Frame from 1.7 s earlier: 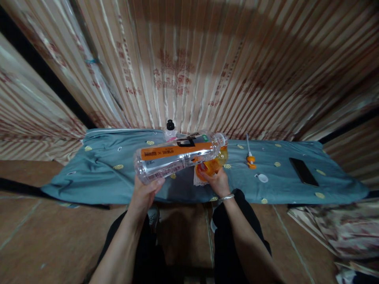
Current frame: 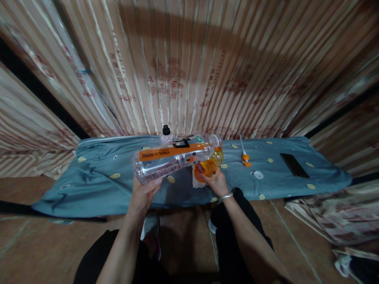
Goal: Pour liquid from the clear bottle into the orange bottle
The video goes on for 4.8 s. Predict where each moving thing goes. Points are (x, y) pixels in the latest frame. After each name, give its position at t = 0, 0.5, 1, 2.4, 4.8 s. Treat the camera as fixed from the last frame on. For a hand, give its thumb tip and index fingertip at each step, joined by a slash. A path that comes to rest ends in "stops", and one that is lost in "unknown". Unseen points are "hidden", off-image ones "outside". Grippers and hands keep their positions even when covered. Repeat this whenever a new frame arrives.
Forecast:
left hand: (164, 178)/(154, 165) (165, 181)/(148, 152) (165, 181)/(146, 151) (165, 180)/(151, 156) unknown

